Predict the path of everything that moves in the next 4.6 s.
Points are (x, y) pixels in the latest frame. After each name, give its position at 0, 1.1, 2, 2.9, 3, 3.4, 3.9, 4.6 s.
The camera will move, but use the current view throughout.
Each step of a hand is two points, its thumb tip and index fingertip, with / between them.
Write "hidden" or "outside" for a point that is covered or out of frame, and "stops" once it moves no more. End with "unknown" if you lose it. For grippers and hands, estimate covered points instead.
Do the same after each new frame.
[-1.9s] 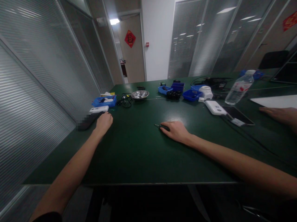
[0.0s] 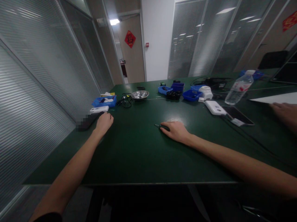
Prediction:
small black plastic part: hidden hidden (113, 116) (122, 117) (122, 118) (124, 119) stops
left hand: (112, 116)/(111, 119) (111, 119)/(111, 118) (112, 118)/(113, 114) (123, 120)/(124, 117) (123, 121)/(124, 117) (123, 120)/(127, 117) stops

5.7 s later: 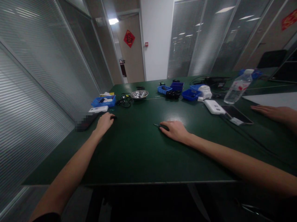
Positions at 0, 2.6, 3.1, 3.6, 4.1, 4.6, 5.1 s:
green-handled screwdriver: (163, 126) (163, 126) (165, 127) (165, 131) (164, 131) (161, 132) (161, 135)
small black plastic part: (113, 118) (115, 118) (149, 131) (148, 132) (147, 132) (148, 133) (149, 135)
left hand: (113, 119)/(115, 117) (118, 119)/(118, 117) (152, 133)/(153, 127) (151, 133)/(153, 131) (152, 134)/(153, 133) (152, 135)/(154, 134) (154, 138)/(156, 136)
right hand: (161, 128)/(160, 125) (159, 142)/(154, 138) (166, 130)/(165, 127) (164, 134)/(161, 129) (163, 134)/(160, 130) (161, 136)/(158, 131) (158, 138)/(156, 135)

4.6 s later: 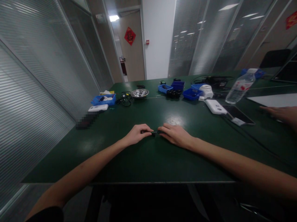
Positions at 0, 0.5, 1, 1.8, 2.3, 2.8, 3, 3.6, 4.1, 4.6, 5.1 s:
green-handled screwdriver: (161, 131) (161, 134) (165, 127) (167, 125) (167, 126) (167, 126) (167, 126) (167, 127) (166, 128) (167, 130) (165, 131)
small black plastic part: (148, 133) (149, 135) (150, 133) (131, 121) (108, 116) (107, 116) (107, 116) (110, 116) (150, 130) stops
left hand: (152, 134)/(154, 133) (154, 138)/(156, 136) (153, 137)/(154, 123) (133, 122)/(135, 119) (111, 117)/(112, 116) (109, 117)/(111, 115) (109, 117)/(111, 114) (115, 117)/(115, 116) (153, 131)/(154, 128) stops
right hand: (162, 135)/(158, 131) (158, 137)/(156, 135) (162, 128)/(162, 128) (164, 126)/(163, 126) (163, 127)/(163, 126) (163, 128)/(163, 127) (163, 128)/(163, 127) (163, 128)/(163, 127) (163, 130)/(162, 127) (163, 132)/(162, 129) (162, 134)/(160, 130)

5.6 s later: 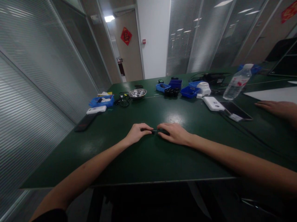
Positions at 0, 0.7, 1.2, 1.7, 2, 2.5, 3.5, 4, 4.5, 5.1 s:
green-handled screwdriver: (162, 131) (164, 124) stops
small black plastic part: (148, 131) (151, 132) (146, 131) (150, 130) (151, 131) (151, 130) (107, 116) (107, 116) (107, 115) hidden
left hand: (151, 133)/(154, 130) (153, 136)/(155, 124) (148, 134)/(150, 132) (148, 130)/(154, 130) (150, 133)/(155, 132) (149, 132)/(155, 132) (108, 116)/(110, 114) (108, 116)/(110, 114) stops
right hand: (160, 134)/(157, 130) (161, 126)/(161, 124) stops

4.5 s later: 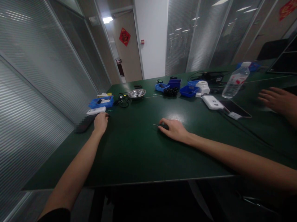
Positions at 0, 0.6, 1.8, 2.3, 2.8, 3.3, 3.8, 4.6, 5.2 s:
green-handled screwdriver: (163, 125) (164, 126) (164, 127) (163, 130) (161, 131) (164, 125) stops
small black plastic part: (107, 116) hidden (150, 131) (148, 130) (147, 130) (150, 130) (151, 131) (107, 116) (107, 116)
left hand: (108, 117)/(109, 116) (107, 117)/(108, 117) (153, 135)/(153, 129) (150, 132)/(152, 130) (151, 132)/(153, 130) (152, 133)/(154, 126) (153, 133)/(155, 131) (108, 118)/(110, 116) (106, 116)/(109, 115)
right hand: (160, 128)/(160, 125) (160, 128)/(160, 125) (161, 129)/(161, 126) (161, 132)/(161, 130) (158, 133)/(156, 130) (161, 127)/(161, 125) stops

